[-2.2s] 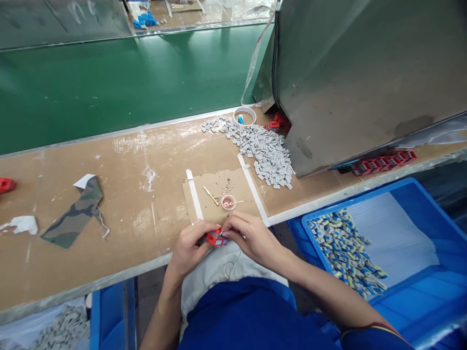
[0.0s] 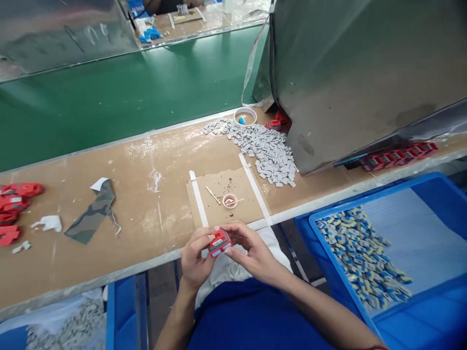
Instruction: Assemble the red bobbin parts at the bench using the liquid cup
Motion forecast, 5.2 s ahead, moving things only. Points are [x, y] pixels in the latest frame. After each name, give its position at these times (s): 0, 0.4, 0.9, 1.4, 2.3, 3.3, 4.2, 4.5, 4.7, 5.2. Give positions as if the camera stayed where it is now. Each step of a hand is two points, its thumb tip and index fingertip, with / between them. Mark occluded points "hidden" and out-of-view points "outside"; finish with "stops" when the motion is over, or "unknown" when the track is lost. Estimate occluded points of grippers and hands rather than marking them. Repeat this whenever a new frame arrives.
red and grey plastic bobbin part: [220, 243] [225, 238] [225, 239] [227, 238] [224, 249] [219, 242] [222, 236] [225, 237] [228, 244] [230, 241]
left hand: [219, 248]/[215, 239] [218, 246]/[220, 243] [218, 246]/[218, 245] [216, 248]/[222, 254] [222, 257]/[230, 237] [226, 253]/[222, 232] [216, 246]/[219, 244] [220, 244]/[221, 244] [222, 250]/[221, 252] [230, 252]/[225, 231]
right hand: [224, 248]/[220, 230] [228, 247]/[222, 229] [229, 248]/[223, 234] [227, 245]/[223, 232] [227, 257]/[227, 241] [227, 245]/[225, 245] [227, 247]/[221, 230] [227, 247]/[220, 228] [229, 255]/[221, 236] [239, 249]/[233, 233]

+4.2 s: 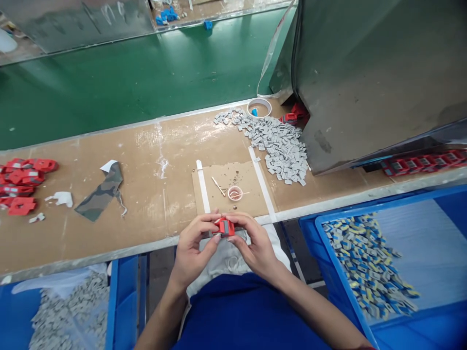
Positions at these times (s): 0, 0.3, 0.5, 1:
left hand: [218, 236]/[221, 234] [222, 234]/[223, 234] [223, 240]/[223, 242] [231, 243]/[228, 221]
right hand: [228, 238]/[224, 220] [229, 237]/[223, 218] [230, 245]/[224, 225] [241, 240]/[236, 225]

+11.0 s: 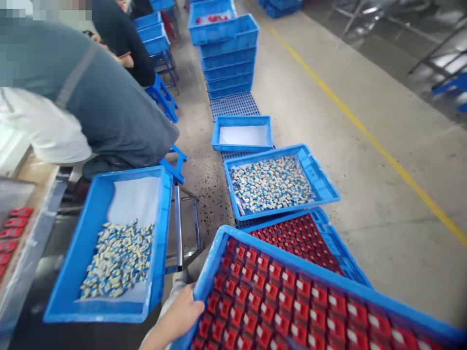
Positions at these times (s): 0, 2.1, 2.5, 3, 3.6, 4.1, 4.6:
blue plastic tray of red parts: [306, 311] [106, 242] stops
left hand: [205, 305]/[213, 295] [82, 268]/[69, 261] [100, 289]/[88, 269] [122, 277]/[118, 248] [139, 261]/[152, 243] [141, 261]/[153, 244] [138, 263]/[153, 247]

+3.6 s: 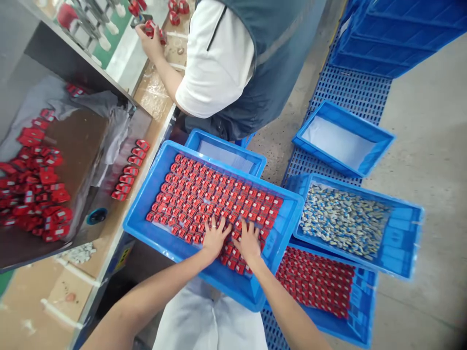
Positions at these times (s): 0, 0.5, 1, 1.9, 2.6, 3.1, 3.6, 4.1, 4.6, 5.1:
handful of red bobbin parts: hidden [219, 228] [217, 231] [224, 236] [192, 214] hidden hidden hidden hidden hidden
handful of red bobbin parts: hidden [245, 231] [243, 229] [247, 235] [195, 205] [143, 175] hidden hidden hidden hidden
left hand: [221, 236]/[232, 225] [222, 236]/[232, 226] [220, 236]/[231, 228] [229, 238]/[234, 233] [196, 238]/[199, 202] unknown

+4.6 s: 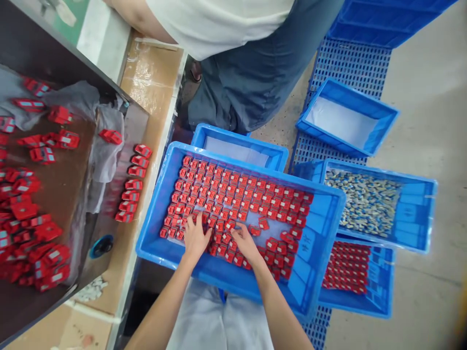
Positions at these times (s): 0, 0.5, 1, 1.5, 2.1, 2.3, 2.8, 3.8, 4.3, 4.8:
large bunch of red bobbin parts: [219, 239] [219, 239] [214, 232] [218, 235] [219, 237] [217, 236] [219, 238] [209, 235] [142, 181] [57, 105]
left hand: [208, 227]/[201, 212] [204, 222]/[199, 210] [212, 226]/[205, 211] [213, 227]/[211, 215] [209, 228]/[207, 217] [208, 225]/[205, 214] [211, 232]/[211, 220] [201, 221]/[205, 221] [63, 178]/[94, 173] [48, 164]/[60, 157]
right hand: [231, 229]/[231, 224] [229, 228]/[229, 221] [224, 224]/[225, 220] [227, 231]/[226, 229] [230, 229]/[228, 227] [229, 226]/[225, 223] [232, 230]/[228, 226] [215, 227]/[213, 222] [91, 163]/[106, 160] [169, 180]/[169, 186]

